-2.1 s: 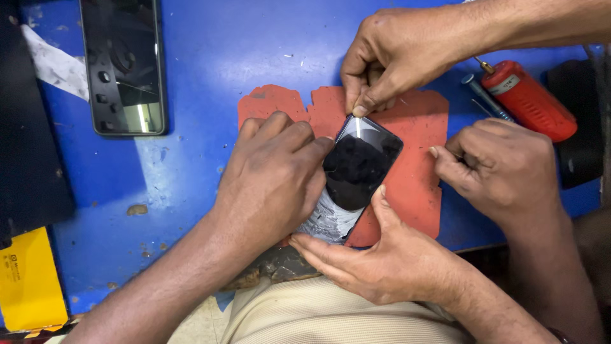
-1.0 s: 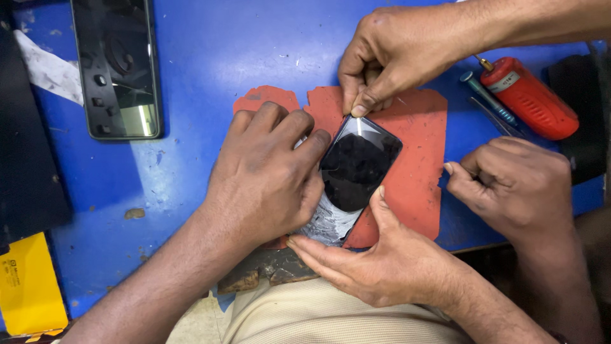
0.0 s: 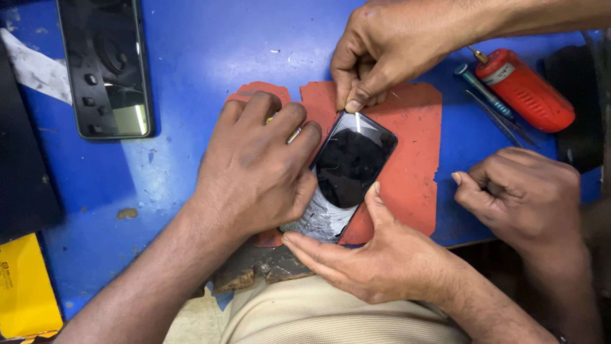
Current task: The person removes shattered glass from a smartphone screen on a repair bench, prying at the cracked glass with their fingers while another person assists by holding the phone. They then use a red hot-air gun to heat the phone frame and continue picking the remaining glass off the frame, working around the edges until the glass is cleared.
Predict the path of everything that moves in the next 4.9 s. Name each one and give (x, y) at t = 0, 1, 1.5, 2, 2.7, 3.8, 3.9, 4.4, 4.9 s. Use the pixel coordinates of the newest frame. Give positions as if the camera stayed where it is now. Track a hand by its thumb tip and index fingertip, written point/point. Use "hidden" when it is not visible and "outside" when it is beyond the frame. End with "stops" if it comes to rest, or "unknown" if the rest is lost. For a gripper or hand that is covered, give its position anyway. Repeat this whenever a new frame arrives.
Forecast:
thin cutting wire: (386, 155) (395, 161) (401, 154) (394, 142) (320, 129) (341, 138) (346, 139) (361, 137) (347, 127)
left hand: (302, 171)/(308, 134) (312, 159)/(313, 135) (313, 160)/(312, 142) (308, 142)/(301, 131) (227, 120)/(223, 116) (254, 122)/(255, 115) (256, 127)/(258, 118) (269, 131)/(269, 124) (249, 134)/(248, 127)

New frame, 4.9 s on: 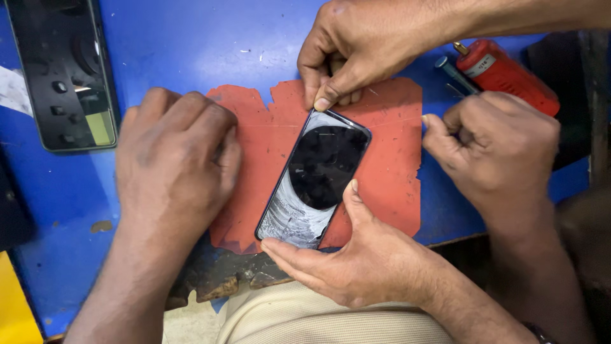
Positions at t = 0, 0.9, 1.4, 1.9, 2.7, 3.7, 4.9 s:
thin cutting wire: (329, 125) (297, 125) (306, 127) (320, 132) (335, 141) (358, 115) (320, 80)
left hand: (227, 137)/(226, 130) (197, 135)/(194, 130) (207, 133)/(205, 129) (222, 137)/(222, 129) (242, 142)/(245, 128) (280, 95)/(257, 85) (245, 87)/(229, 81)
right hand: (337, 257)/(281, 241) (328, 267)/(281, 239) (329, 267)/(283, 242) (330, 267)/(280, 244) (329, 266)/(280, 241) (345, 244)/(285, 234) (352, 237)/(327, 216)

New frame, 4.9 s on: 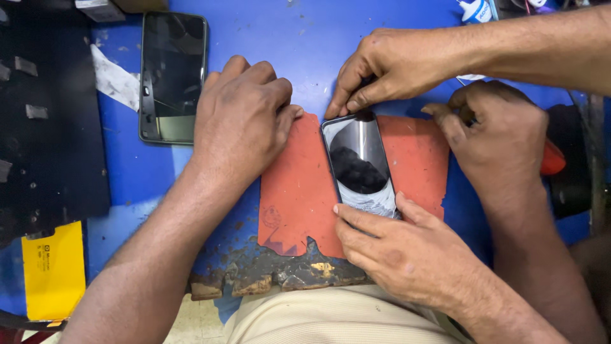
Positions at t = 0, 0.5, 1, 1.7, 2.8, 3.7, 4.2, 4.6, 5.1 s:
thin cutting wire: (363, 115) (360, 113) (352, 114) (349, 125) (357, 123) (339, 126) (339, 125) (339, 125) (352, 124)
left hand: (297, 112)/(284, 105) (291, 107)/(278, 104) (275, 101)/(260, 95) (276, 100)/(261, 96) (266, 108)/(275, 101) (244, 134)/(256, 123) (243, 134)/(254, 122) (244, 137)/(255, 125) (256, 130)/(266, 119)
right hand: (373, 263)/(350, 239) (370, 264)/(354, 243) (371, 270)/(356, 250) (357, 278)/(352, 257) (362, 285)/(357, 263) (366, 284)/(356, 261) (365, 286)/(358, 264) (361, 283)/(356, 267) (368, 282)/(353, 259)

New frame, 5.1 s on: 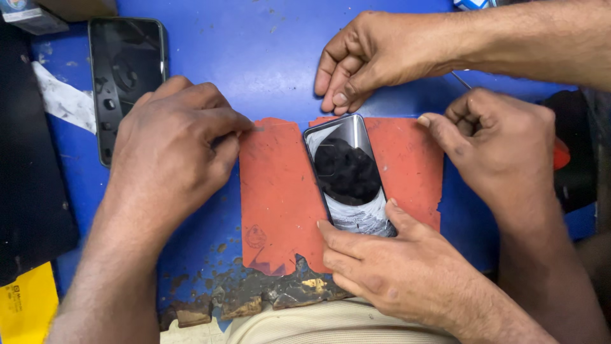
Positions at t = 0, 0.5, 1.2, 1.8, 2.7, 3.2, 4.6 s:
thin cutting wire: (336, 125) (335, 129) (328, 133) (343, 137) (361, 147) (322, 139) (335, 128)
left hand: (234, 138)/(244, 126) (232, 143)/(241, 127) (223, 131)/(233, 118) (240, 140)/(248, 125) (265, 139)/(275, 126) (211, 154)/(224, 139) (226, 146)/(237, 133)

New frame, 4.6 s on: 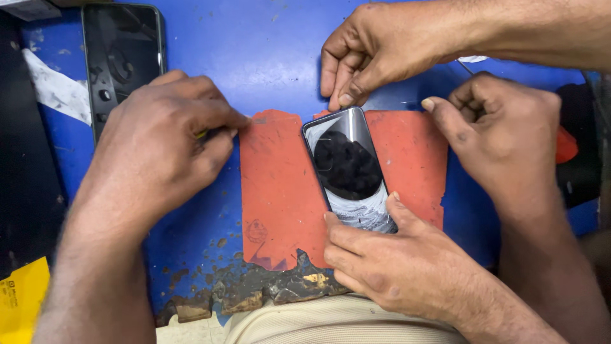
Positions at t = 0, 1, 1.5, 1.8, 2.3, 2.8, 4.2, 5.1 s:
thin cutting wire: (336, 121) (385, 125) (393, 127) (392, 124) (393, 124) (388, 125) (302, 126) (345, 146)
left hand: (225, 139)/(236, 126) (288, 107)/(301, 92) (308, 104)/(313, 94) (307, 105)/(309, 98) (317, 111)/(311, 107) (296, 107)/(305, 98) (190, 107)/(203, 90) (245, 131)/(256, 120)

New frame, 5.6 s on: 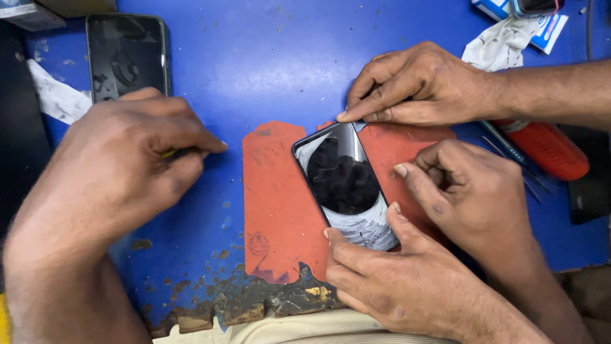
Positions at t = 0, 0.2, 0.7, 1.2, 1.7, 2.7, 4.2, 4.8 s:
thin cutting wire: (311, 158) (318, 150) (369, 176) (334, 163) (364, 177) (362, 187) (347, 175) (368, 177)
left hand: (195, 162)/(212, 147) (204, 126)/(218, 111) (297, 123)/(311, 108) (234, 123)/(250, 107) (283, 129)/(294, 118) (284, 138)/(295, 128) (257, 151)/(267, 138) (285, 148)/(295, 135)
right hand: (347, 285)/(342, 258) (345, 138)/(310, 138) (372, 121)/(346, 120) stops

